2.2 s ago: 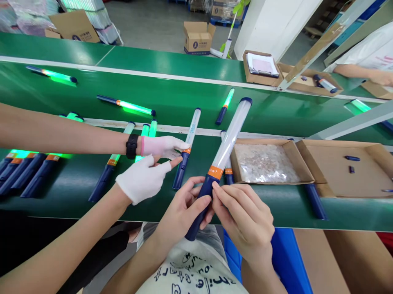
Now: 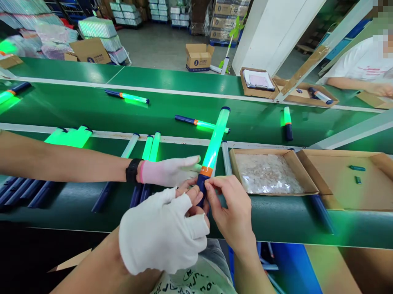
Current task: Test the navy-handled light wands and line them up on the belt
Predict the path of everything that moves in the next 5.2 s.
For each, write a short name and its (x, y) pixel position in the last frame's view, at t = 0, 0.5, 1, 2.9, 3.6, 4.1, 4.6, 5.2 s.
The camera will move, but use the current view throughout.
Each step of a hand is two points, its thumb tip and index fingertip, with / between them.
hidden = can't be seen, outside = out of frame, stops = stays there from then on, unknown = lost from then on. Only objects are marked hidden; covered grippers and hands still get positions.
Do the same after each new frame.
navy-handled light wand: (207, 171) (197, 161) hidden (178, 143) stops
right hand: (208, 186)/(206, 186) (202, 180)/(196, 177) (224, 176)/(221, 172) (251, 182)/(251, 186) (259, 178)/(260, 183) (257, 176)/(256, 176) (223, 197)/(214, 181) (217, 200)/(206, 191)

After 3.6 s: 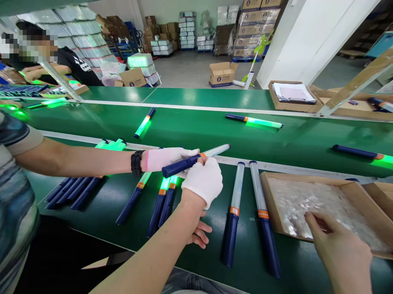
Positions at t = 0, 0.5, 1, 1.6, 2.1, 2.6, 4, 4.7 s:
navy-handled light wand: (171, 188) (171, 188) (171, 188) (171, 188) (171, 188) (171, 188) (200, 197) (215, 199)
right hand: (306, 214)/(306, 219) (308, 215)/(303, 213) (264, 242)/(249, 215) (252, 241)/(237, 225) (267, 232)/(265, 226) (273, 233)/(271, 226) (289, 213)/(287, 212) (289, 208)/(293, 201)

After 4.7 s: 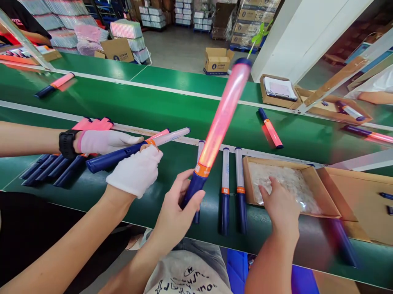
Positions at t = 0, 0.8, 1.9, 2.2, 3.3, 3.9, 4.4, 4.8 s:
navy-handled light wand: (202, 170) (211, 170) (230, 169) (230, 166) (242, 176) stops
left hand: (201, 187)/(200, 176) (209, 187)/(203, 175) (236, 190)/(222, 173) (238, 193)/(224, 175) (237, 200)/(230, 181) stops
right hand: (261, 185)/(264, 180) (265, 179)/(266, 184) (265, 186)/(261, 189) (231, 205)/(236, 210) (243, 197)/(241, 192) (244, 199)/(244, 192) (244, 194)/(244, 194) (242, 195)/(242, 195)

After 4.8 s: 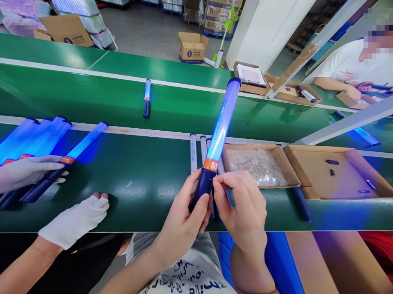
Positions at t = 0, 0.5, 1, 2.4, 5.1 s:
navy-handled light wand: (211, 165) (212, 166) (211, 164) (204, 163) (146, 138)
left hand: (210, 189)/(207, 172) (210, 189)/(207, 172) (210, 190)/(207, 172) (203, 186)/(201, 170) unknown
right hand: (216, 185)/(215, 184) (214, 184)/(213, 184) (214, 182)/(214, 183) (208, 181)/(207, 182) (210, 181)/(206, 174)

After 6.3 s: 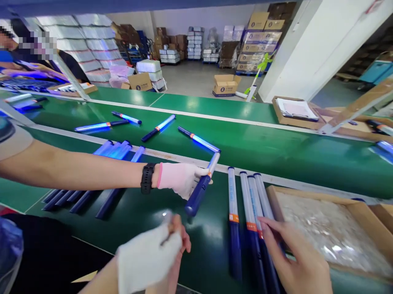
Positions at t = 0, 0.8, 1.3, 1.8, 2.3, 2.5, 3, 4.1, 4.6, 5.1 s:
navy-handled light wand: (207, 176) (245, 213) (262, 223) (271, 230) (266, 227) (236, 214) (222, 213) (228, 197) stops
navy-handled light wand: (130, 166) (130, 166) (130, 166) (130, 166) (130, 166) (130, 166) (130, 166) (131, 184) (165, 191) (207, 209)
left hand: (179, 214)/(189, 222) (239, 234)/(237, 225) (244, 241)/(241, 238) (246, 247)/(246, 246) (240, 239)/(239, 242) (223, 226)/(218, 221) (212, 225)/(212, 222) (130, 194)/(124, 190) (168, 199)/(160, 191) (200, 219)/(197, 205)
right hand: (267, 229)/(262, 220) (257, 227)/(250, 220) (251, 234)/(248, 233) (254, 238)/(252, 238) (261, 235)/(251, 228) (298, 227)/(292, 224) (291, 226)/(289, 226) (307, 230)/(303, 227) (311, 233)/(306, 232) (307, 231)/(297, 228)

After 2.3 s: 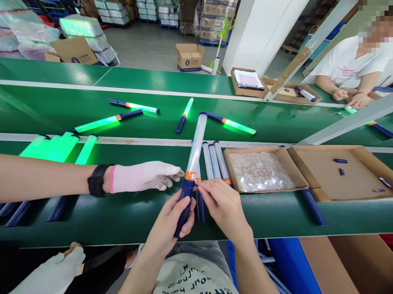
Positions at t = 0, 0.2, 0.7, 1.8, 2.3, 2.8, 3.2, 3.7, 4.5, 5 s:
navy-handled light wand: (191, 176) (178, 175) (176, 181) (175, 164) stops
navy-handled light wand: (81, 161) (81, 161) (81, 161) (79, 180) (108, 173) (140, 175) (170, 172) (172, 174) (170, 182) (172, 182)
left hand: (190, 195)/(192, 198) (181, 190)/(180, 189) (178, 194)/(179, 192) (85, 192)/(76, 190) (121, 183)/(115, 178) (151, 190)/(153, 180) (184, 192)/(175, 176) (191, 194)/(183, 182) (192, 198)/(192, 188) (186, 206)/(184, 177)
right hand: (207, 187)/(201, 185) (239, 175)/(236, 175) (238, 177)/(238, 178) (246, 176)/(246, 176) (248, 178)/(247, 178) (240, 175)/(237, 176) (202, 193)/(204, 181) (192, 200)/(191, 199) (195, 202)/(187, 197) (194, 200)/(187, 197)

